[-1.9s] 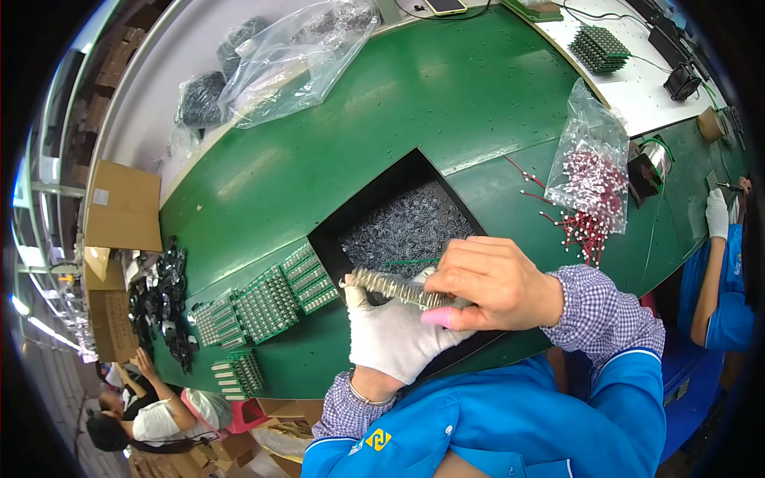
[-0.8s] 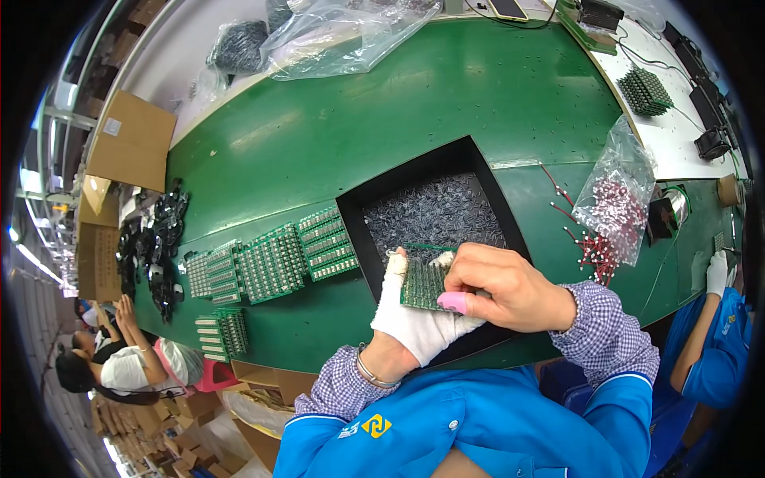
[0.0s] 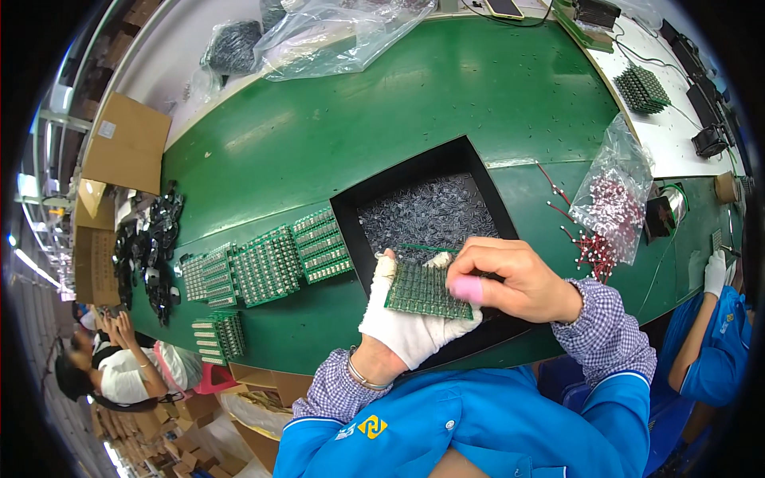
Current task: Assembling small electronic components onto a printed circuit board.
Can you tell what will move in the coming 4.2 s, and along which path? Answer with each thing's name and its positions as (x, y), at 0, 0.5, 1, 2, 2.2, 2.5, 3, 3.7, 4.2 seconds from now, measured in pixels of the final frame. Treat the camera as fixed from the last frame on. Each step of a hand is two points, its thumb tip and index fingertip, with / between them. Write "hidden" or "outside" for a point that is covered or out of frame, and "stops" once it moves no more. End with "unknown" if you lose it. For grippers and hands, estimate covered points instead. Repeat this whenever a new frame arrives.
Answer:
left hand: (388, 251)/(439, 259) (378, 248)/(433, 248) (374, 243)/(431, 235) (406, 283)/(437, 241) (432, 285)/(436, 235) (422, 273)/(443, 242) (410, 260)/(441, 242) stops
right hand: (459, 303)/(456, 294) (463, 300)/(462, 288) (466, 280)/(464, 272) (439, 266)/(439, 258) (442, 265)/(443, 261) (453, 273)/(455, 264) (451, 263)/(454, 256) (460, 266)/(467, 261) (462, 272)/(468, 265)

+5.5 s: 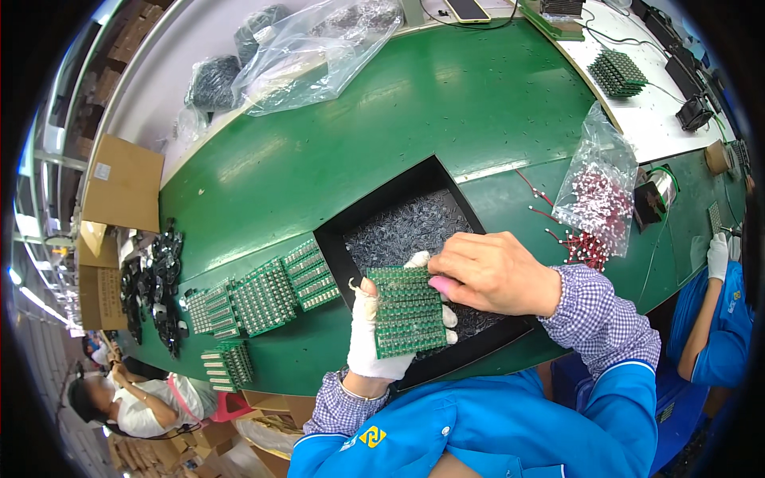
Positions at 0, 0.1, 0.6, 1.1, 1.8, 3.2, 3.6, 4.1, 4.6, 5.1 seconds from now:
green circuit board panel: (406, 312) (405, 312) (408, 312) (409, 314) (412, 317) (415, 314) (420, 319) (415, 315) (416, 316) (427, 320)
left hand: (362, 278)/(419, 255) (362, 278)/(420, 256) (369, 279)/(420, 258) (371, 282)/(421, 255) (382, 285)/(424, 259) (377, 276)/(430, 270) (385, 282)/(430, 278) (378, 277)/(432, 270) (370, 278)/(431, 278) (391, 278)/(449, 288)
right hand: (443, 279)/(445, 272) (440, 277)/(442, 272) (438, 275)/(443, 271) (444, 285)/(447, 281) (444, 291)/(438, 284) (441, 290)/(435, 281) (439, 294)/(430, 289) (440, 291)/(439, 286) (428, 293)/(427, 286) (439, 294)/(438, 291)

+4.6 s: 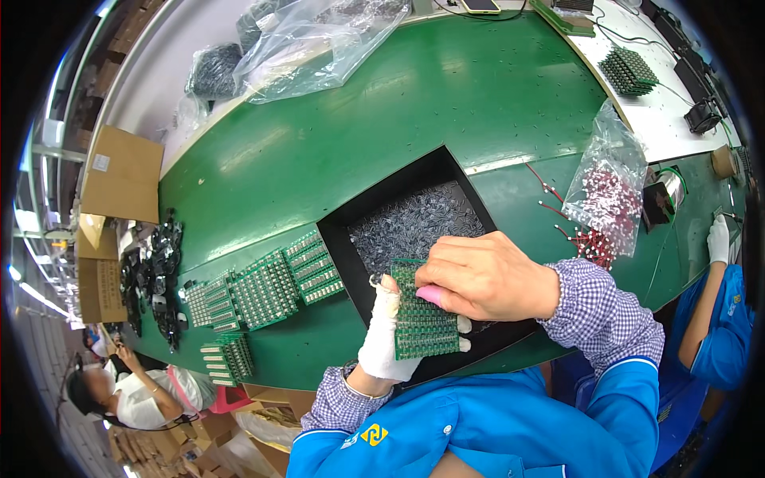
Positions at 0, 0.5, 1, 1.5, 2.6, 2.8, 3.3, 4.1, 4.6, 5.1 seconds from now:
green circuit board panel: (424, 311) (435, 315) (435, 314) (440, 317) (431, 307) (425, 305) (424, 306) (425, 306) (417, 304) (417, 305)
left hand: (377, 271)/(440, 272) (399, 271)/(458, 282) (399, 269)/(458, 284) (407, 269)/(460, 286) (389, 263)/(443, 263) (380, 263)/(439, 262) (383, 263)/(441, 260) (377, 262)/(440, 262) (361, 259)/(432, 254) (365, 259)/(435, 252)

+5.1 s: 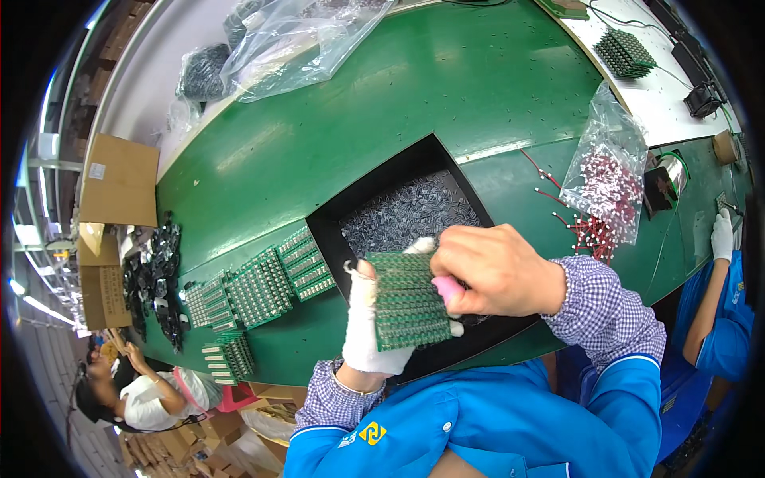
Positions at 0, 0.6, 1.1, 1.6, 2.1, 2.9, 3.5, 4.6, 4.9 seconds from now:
green circuit board panel: (409, 300) (406, 301) (395, 298) (402, 301) (389, 294) (402, 294) (402, 296) (415, 299) (415, 298)
left hand: (353, 255)/(426, 245) (352, 260)/(425, 250) (338, 258)/(413, 240) (347, 259)/(417, 239) (327, 256)/(407, 235) (342, 254)/(407, 231) (356, 255)/(411, 236) (378, 258)/(423, 250) (375, 260)/(417, 243)
right hand: (440, 279)/(441, 271) (436, 282)/(431, 274) (440, 279)/(434, 270) (435, 273)/(431, 267) (440, 280)/(436, 267) (439, 281)/(440, 273) (432, 287)/(432, 280) (417, 286)/(412, 283) (420, 291)/(414, 282)

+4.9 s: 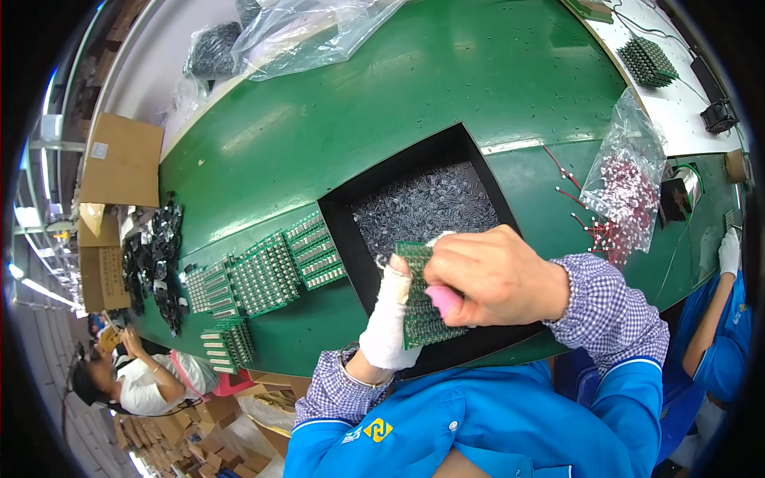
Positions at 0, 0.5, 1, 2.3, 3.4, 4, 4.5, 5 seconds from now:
green circuit board panel: (432, 294) (431, 294) (431, 290) (431, 294) (424, 293) (423, 290) (407, 288) (410, 289)
left hand: (392, 252)/(435, 235) (390, 254)/(439, 248) (387, 249)/(438, 239) (391, 245)/(437, 234) (372, 249)/(429, 238) (370, 246)/(432, 233) (346, 243)/(423, 225) (348, 246)/(419, 223)
right hand: (438, 287)/(434, 278) (438, 283)/(431, 278) (433, 288)/(431, 281) (437, 288)/(431, 283) (439, 285)/(435, 277) (446, 282)/(444, 279) (460, 286)/(456, 276) (453, 284)/(453, 275)

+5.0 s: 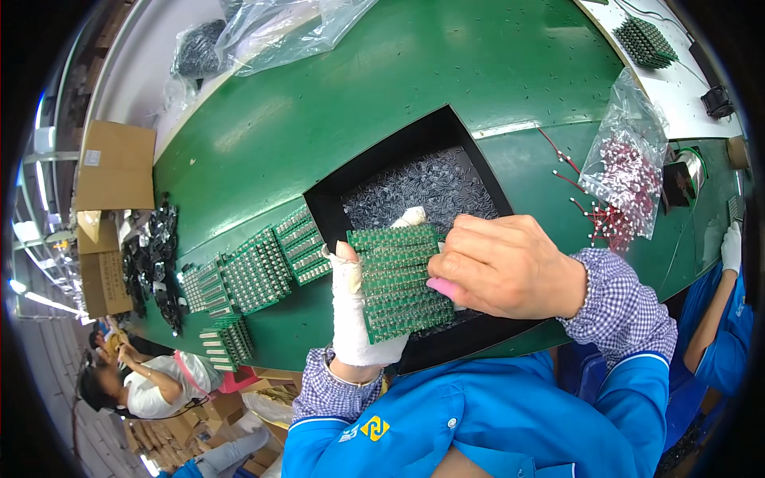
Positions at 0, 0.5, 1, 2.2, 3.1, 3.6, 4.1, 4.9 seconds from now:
green circuit board panel: (402, 282) (409, 291) (403, 285) hidden (419, 289) (427, 287) (418, 284) (413, 283)
right hand: (446, 276)/(446, 267) (449, 276)/(450, 268) (452, 285)/(447, 283) (438, 293)/(442, 288) (434, 298)/(435, 290) (423, 300)/(426, 290) (425, 295)/(419, 290) (439, 295)/(433, 285)

